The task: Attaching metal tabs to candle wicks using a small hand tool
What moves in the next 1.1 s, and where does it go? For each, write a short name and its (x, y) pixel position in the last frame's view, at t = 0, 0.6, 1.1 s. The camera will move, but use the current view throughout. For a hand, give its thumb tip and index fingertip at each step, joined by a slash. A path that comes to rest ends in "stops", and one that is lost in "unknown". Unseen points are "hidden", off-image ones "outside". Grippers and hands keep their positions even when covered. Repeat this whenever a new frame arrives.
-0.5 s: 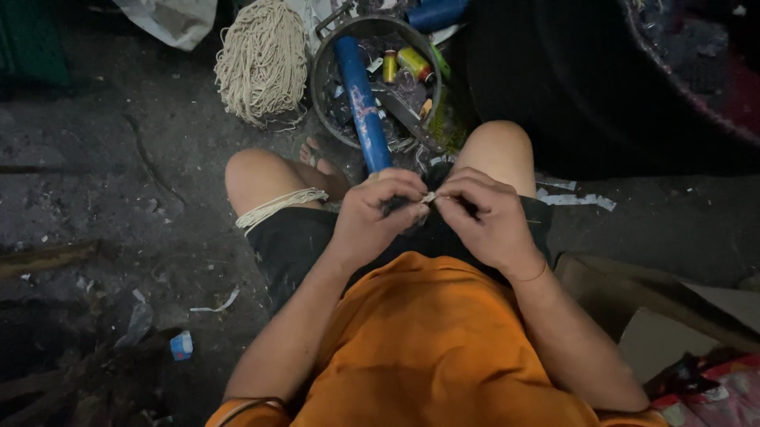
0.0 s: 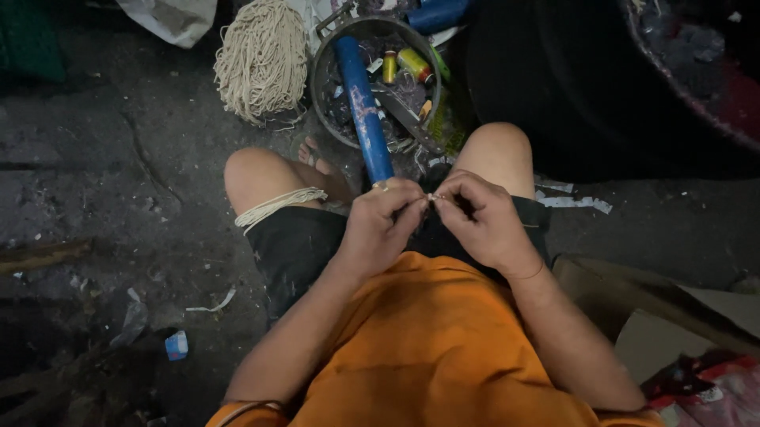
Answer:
short white wick with metal tab: (431, 197) (416, 171) (400, 202)
left hand: (423, 201)/(427, 203) (411, 184)/(414, 182) (349, 178)/(354, 171)
right hand: (440, 195)/(438, 198) (430, 234)/(418, 202) (434, 216)/(433, 225)

